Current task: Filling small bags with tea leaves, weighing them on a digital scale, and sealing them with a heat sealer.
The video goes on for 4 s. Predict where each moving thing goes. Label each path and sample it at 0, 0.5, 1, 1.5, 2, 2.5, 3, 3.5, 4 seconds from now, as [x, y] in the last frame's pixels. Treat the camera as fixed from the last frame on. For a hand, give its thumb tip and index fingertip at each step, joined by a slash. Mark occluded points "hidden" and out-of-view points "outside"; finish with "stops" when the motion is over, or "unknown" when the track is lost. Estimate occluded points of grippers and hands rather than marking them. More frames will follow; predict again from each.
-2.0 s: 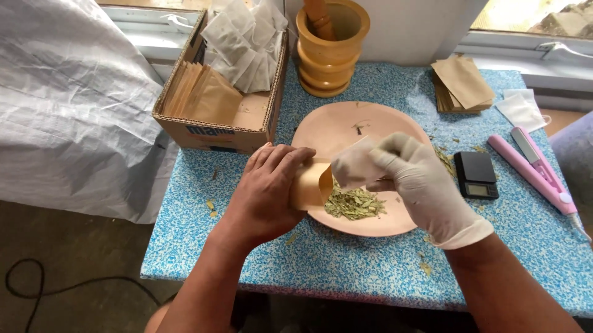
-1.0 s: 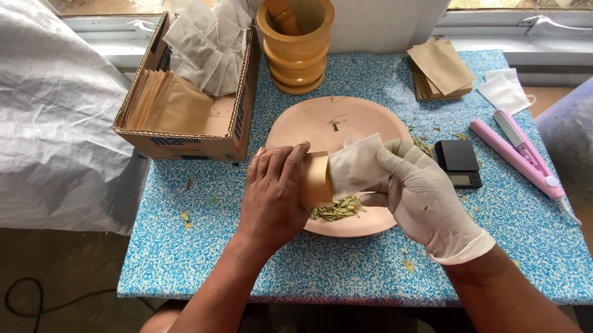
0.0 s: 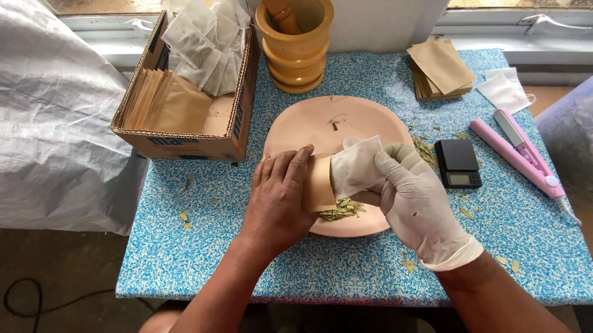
white filled tea bag: [357, 167] [349, 175] [350, 178] [352, 182] [352, 187] hidden hidden hidden hidden
brown kraft paper pouch: [315, 183] [315, 182] [320, 183] [324, 188] [329, 191] [333, 195] [336, 199] [329, 192] [331, 201]
left hand: [315, 210]/[308, 148] [312, 204]/[306, 147] [312, 207]/[312, 150] [318, 205]/[318, 154] [320, 205]/[322, 156] [319, 213]/[328, 160] [321, 216]/[338, 164] [320, 222]/[330, 157] [323, 230]/[340, 167]
right hand: [379, 154]/[377, 158] [361, 173]/[357, 174] [362, 176]/[359, 176] [347, 192]/[354, 186] [353, 188]/[358, 185] [337, 192]/[350, 185] [337, 200]/[348, 187] [362, 186]/[358, 171] [352, 199]/[348, 208]

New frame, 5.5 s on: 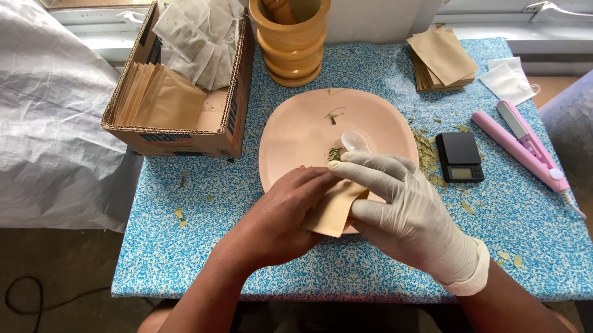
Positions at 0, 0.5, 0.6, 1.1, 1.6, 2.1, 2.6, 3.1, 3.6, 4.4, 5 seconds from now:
brown kraft paper pouch: [332, 206] [338, 196] [338, 195] [342, 190] [341, 200] [344, 199] [342, 196] [340, 194] [329, 186] [321, 179] [327, 182]
left hand: [341, 231]/[347, 173] [321, 203]/[340, 179] [319, 202]/[341, 180] [330, 201]/[341, 190] [337, 200]/[338, 195] [333, 193]/[336, 195] [329, 184]/[337, 181] [326, 184]/[336, 175] [320, 182]/[322, 175] [316, 173]/[313, 153] [321, 175]/[321, 161]
right hand: [345, 204]/[358, 212] [347, 202]/[356, 198] [351, 199]/[361, 198] [369, 200]/[376, 160] [365, 192]/[370, 155] [369, 187]/[376, 150] [369, 189]/[376, 150] [365, 188]/[375, 148] [419, 159]/[423, 120] [518, 153]/[521, 126] [503, 151]/[532, 130]

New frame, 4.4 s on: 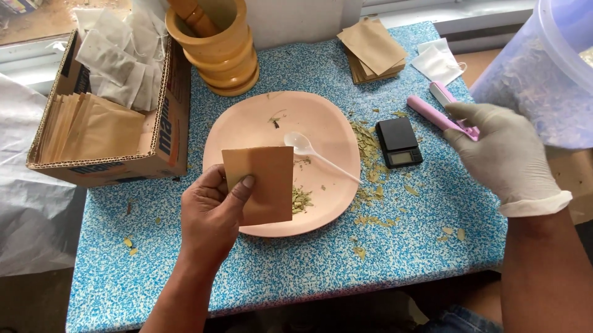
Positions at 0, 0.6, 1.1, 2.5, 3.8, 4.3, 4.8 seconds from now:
brown kraft paper pouch: [260, 185] [266, 187] [282, 195] [286, 205] [286, 205] [285, 204] [283, 194]
pink heat sealer: [456, 118] [454, 118] [390, 139] [313, 182] [313, 182] [311, 183] [306, 179]
left hand: [251, 181]/[250, 161] [257, 182]/[259, 167] [267, 188]/[275, 177] [274, 196]/[280, 183] [274, 195]/[280, 178] [274, 193]/[279, 181] [264, 191]/[267, 174]
right hand: [448, 131]/[447, 105] [440, 130]/[464, 106] [380, 156]/[377, 94] [311, 202]/[304, 158] [311, 203]/[306, 160] [307, 199]/[303, 156] [304, 190]/[301, 154]

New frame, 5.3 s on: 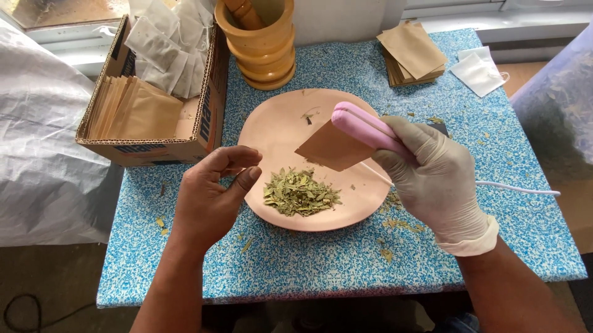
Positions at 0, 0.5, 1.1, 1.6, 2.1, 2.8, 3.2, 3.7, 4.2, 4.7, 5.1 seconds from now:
brown kraft paper pouch: [335, 147] [357, 127] stops
pink heat sealer: [382, 136] [408, 115] stops
left hand: [259, 172]/[257, 157] [262, 175]/[260, 160] [267, 176]/[265, 162] [266, 176]/[265, 163] [268, 177]/[267, 163] stops
right hand: [375, 151]/[383, 120] [403, 132]/[410, 101] stops

